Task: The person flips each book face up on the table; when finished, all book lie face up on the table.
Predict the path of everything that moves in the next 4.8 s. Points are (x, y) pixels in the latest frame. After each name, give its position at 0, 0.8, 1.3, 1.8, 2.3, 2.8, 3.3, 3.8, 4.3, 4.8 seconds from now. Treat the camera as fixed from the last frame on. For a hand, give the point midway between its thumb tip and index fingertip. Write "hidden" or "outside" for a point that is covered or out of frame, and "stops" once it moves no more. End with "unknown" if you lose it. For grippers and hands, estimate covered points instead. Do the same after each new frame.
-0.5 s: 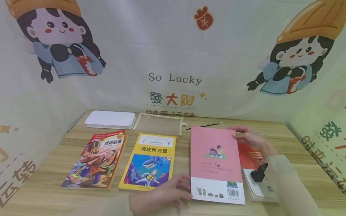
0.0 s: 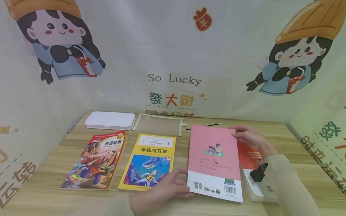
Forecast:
pink book with cartoon children: (215, 162) (217, 152) (220, 150) (218, 151) (220, 150) (215, 143) (210, 141) (208, 138) (207, 142) (206, 148)
left hand: (185, 174) (183, 166) (183, 168) (181, 165) (186, 170) (185, 169) (181, 165) (176, 160) (178, 159) (175, 156)
right hand: (222, 129) (229, 117) (230, 113) (231, 114) (232, 113) (231, 113) (231, 113) (228, 112) (223, 111) (218, 114)

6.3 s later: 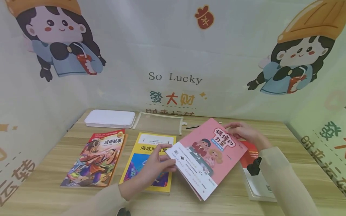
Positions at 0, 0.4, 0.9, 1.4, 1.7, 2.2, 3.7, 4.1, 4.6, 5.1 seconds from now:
pink book with cartoon children: (207, 157) (208, 164) (209, 165) (207, 166) stops
left hand: (170, 150) (172, 161) (174, 172) (175, 176) (175, 178) (177, 179) (182, 163) (193, 168) (203, 171) (219, 175)
right hand: (217, 128) (212, 130) (206, 131) (199, 133) (197, 134) (206, 134) (224, 131) (239, 134) (250, 139) (255, 142)

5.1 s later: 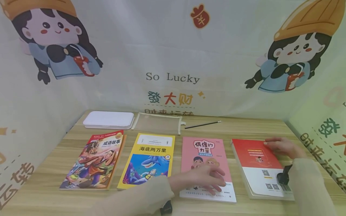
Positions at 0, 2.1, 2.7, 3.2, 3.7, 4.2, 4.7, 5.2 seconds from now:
thick red and white book: (259, 166) (262, 169) (268, 169) (271, 160) (274, 157) (272, 154) (270, 146) (267, 146)
left hand: (218, 175) (246, 185) (239, 182) (234, 176) (234, 170) (236, 168) (235, 164) (239, 168)
right hand: (254, 140) (254, 144) (263, 134) unknown

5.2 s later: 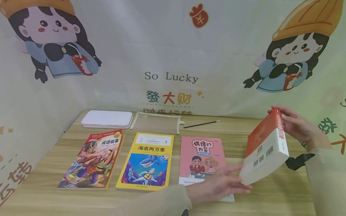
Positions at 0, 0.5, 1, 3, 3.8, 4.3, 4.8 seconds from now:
thick red and white book: (265, 146) (262, 145) (260, 146) (260, 165) (262, 169) stops
left hand: (237, 168) (237, 172) (237, 170) (245, 184) (234, 169) (222, 155) (222, 159)
right hand: (264, 112) (263, 115) (265, 116) (257, 137) (263, 142) (274, 152) (277, 158)

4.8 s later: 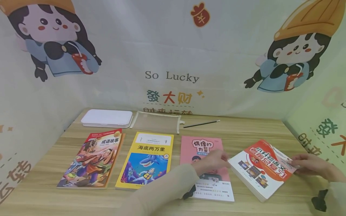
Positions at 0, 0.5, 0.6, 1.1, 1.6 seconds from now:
left hand: (222, 159) (226, 172) (227, 175) (234, 186) (235, 189)
right hand: (277, 158) (264, 148) (262, 147) (253, 143) (251, 143)

